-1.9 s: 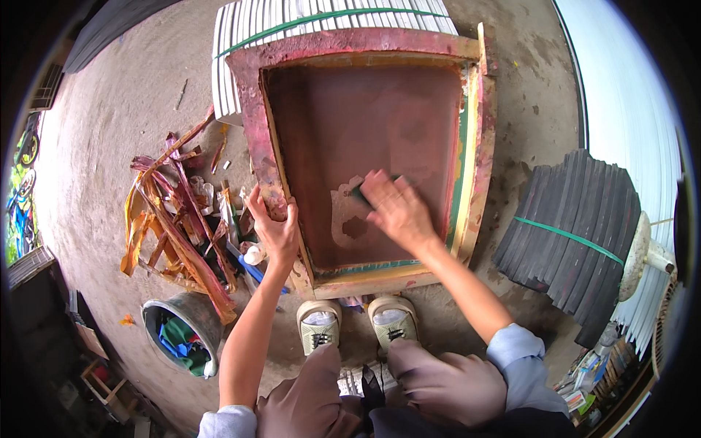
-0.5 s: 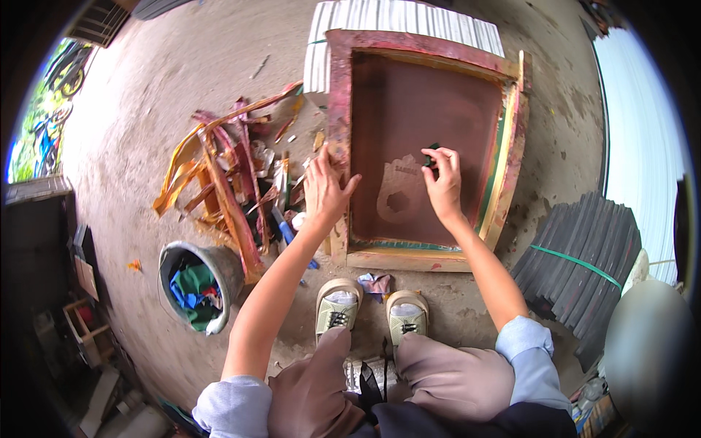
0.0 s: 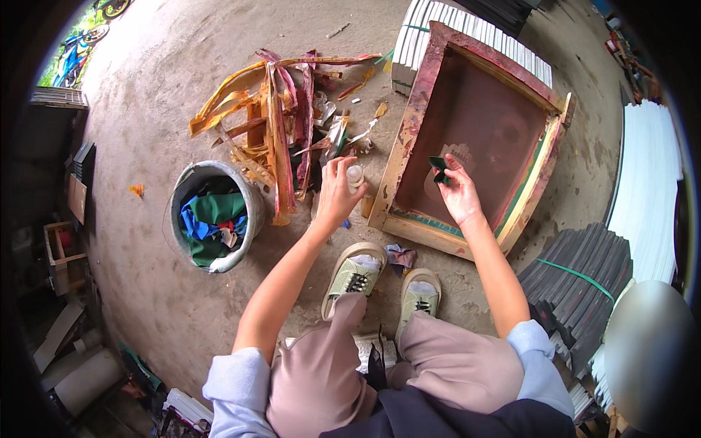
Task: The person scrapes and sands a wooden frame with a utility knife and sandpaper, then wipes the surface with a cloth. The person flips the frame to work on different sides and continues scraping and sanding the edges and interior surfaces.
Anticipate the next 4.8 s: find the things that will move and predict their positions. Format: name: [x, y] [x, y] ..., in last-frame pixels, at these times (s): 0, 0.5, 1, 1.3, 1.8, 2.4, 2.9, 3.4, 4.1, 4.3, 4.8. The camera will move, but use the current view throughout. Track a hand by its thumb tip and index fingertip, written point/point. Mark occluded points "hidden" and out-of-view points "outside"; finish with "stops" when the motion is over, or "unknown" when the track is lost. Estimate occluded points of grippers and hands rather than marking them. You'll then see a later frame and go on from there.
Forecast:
small dark green cloth: [439, 170] [425, 194] [456, 191] [456, 197] [451, 196] [482, 201] [506, 193] [477, 197] [483, 170] [485, 163] [481, 173]
small white plastic bottle: [355, 176] [352, 180] [437, 188] [440, 193] [374, 178] [366, 176] [359, 174] stops
left hand: [364, 185]/[354, 157] [365, 187]/[359, 166] [438, 204]/[433, 181] [435, 205]/[431, 188] [388, 184]/[382, 166] [373, 175]/[361, 153] [416, 178]/[413, 152] [422, 160]/[426, 153] [421, 163]/[424, 161] [419, 164]/[421, 160] [416, 162]/[417, 160]
right hand: [447, 171]/[445, 154] [428, 187]/[425, 180] [461, 185]/[456, 176] [459, 191]/[453, 181] [457, 191]/[450, 181] [486, 195]/[480, 183] [511, 189]/[506, 179] [467, 205]/[481, 194] [464, 180]/[497, 191] [444, 162]/[482, 162] [445, 162]/[480, 168]

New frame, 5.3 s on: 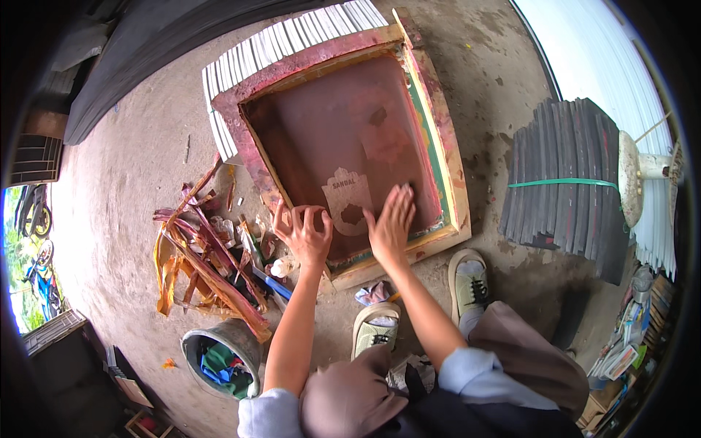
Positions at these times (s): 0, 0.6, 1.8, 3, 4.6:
small dark green cloth: [407, 189] [427, 190] [412, 152] [410, 118] [405, 172]
left hand: [322, 214]/[320, 211] [323, 215]/[322, 212] [327, 212]/[324, 211] [328, 211]/[326, 210] [308, 214]/[299, 201]
right hand: [362, 201]/[398, 178] [382, 203]/[417, 179] [374, 181]/[406, 150] [376, 147]/[410, 120] [405, 179]/[408, 165]

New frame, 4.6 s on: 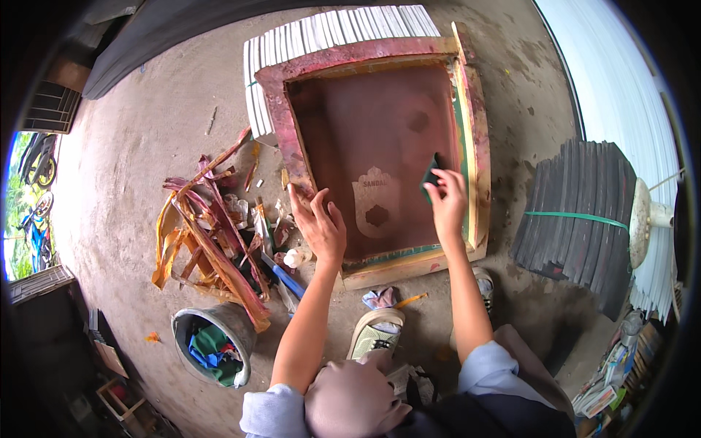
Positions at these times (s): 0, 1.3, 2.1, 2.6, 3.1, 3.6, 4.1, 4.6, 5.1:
small dark green cloth: [430, 178] [419, 186] [430, 219] [440, 172] [445, 139] [402, 125] [436, 121] [404, 141] [402, 146]
left hand: [328, 205]/[321, 189] [330, 199]/[325, 186] [329, 199]/[325, 189] [328, 201]/[327, 192] [332, 202]/[330, 195] [338, 199]/[334, 193] stops
right hand: [429, 186]/[434, 172] [410, 206]/[409, 206] [432, 225]/[428, 228] [441, 175]/[440, 172] [441, 148]/[441, 149] [398, 125]/[401, 126] [432, 128]/[433, 127] [401, 152]/[399, 151] [396, 157]/[397, 155]

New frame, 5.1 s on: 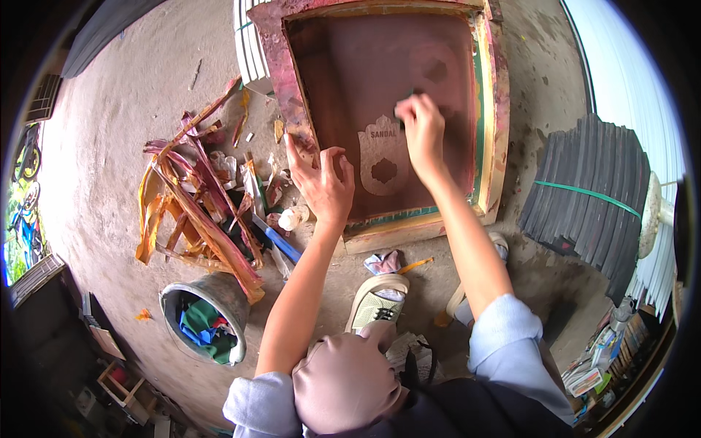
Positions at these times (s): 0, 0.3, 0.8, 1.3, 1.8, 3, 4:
small dark green cloth: [411, 101] [410, 192] [381, 144] [388, 101] [396, 53] [431, 59] [453, 127]
left hand: [340, 160]/[337, 151] [338, 161]/[335, 151] [334, 161]/[332, 154] [332, 164]/[330, 155] [325, 166]/[323, 153] stops
right hand: [403, 112]/[405, 111] [415, 196]/[410, 193] [370, 183]/[367, 149] [355, 148]/[347, 118] [367, 92]/[372, 57] [390, 89]/[412, 59] [413, 156]/[443, 126]

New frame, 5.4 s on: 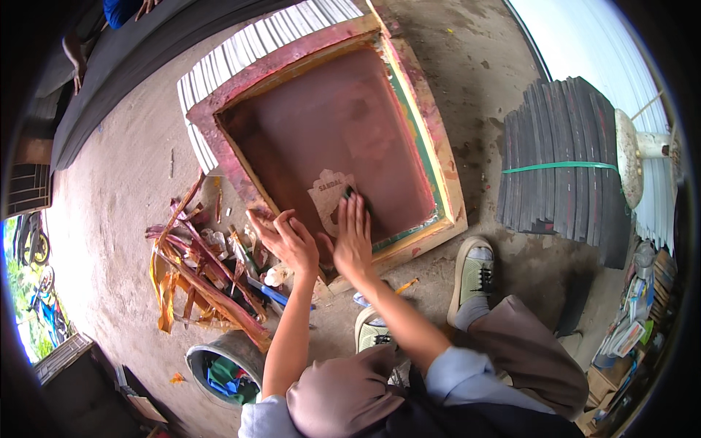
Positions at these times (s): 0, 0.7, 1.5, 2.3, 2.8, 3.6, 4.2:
small dark green cloth: [353, 197] [388, 138] [398, 227] [398, 227] [382, 218] hidden hidden
left hand: [291, 219]/[288, 211] [292, 218]/[288, 211] [297, 204]/[285, 191] [350, 236]/[344, 221] [298, 219]/[292, 206] [304, 223]/[294, 208] [300, 219]/[283, 208]
right hand: [321, 229]/[352, 195] [341, 140]/[386, 131] [412, 182]/[405, 183] [420, 207]/[413, 199] [383, 201]/[386, 195] [326, 182]/[307, 158] [310, 166]/[315, 117]

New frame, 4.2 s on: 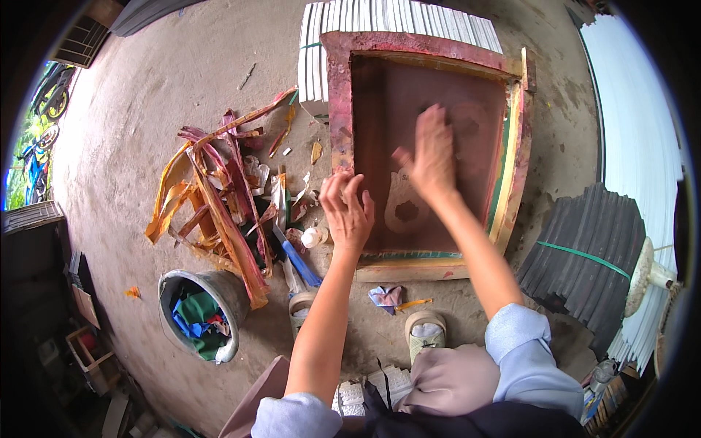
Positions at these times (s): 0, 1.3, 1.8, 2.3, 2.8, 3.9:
small dark green cloth: hidden [375, 137] [364, 137] hidden hidden [391, 106]
wooden screen-printing frame: [427, 157] [424, 173] [429, 172] [431, 168] [425, 168] [435, 167]
left hand: [361, 193]/[356, 175] [352, 209]/[322, 190] [354, 208]/[325, 191] [352, 211]/[326, 188] [350, 210]/[322, 191] [345, 210]/[328, 188]
right hand: [395, 151]/[426, 112] [370, 177]/[375, 150] [370, 167]/[364, 138] [379, 165]/[374, 141] [420, 174]/[427, 140] [385, 151]/[393, 109]

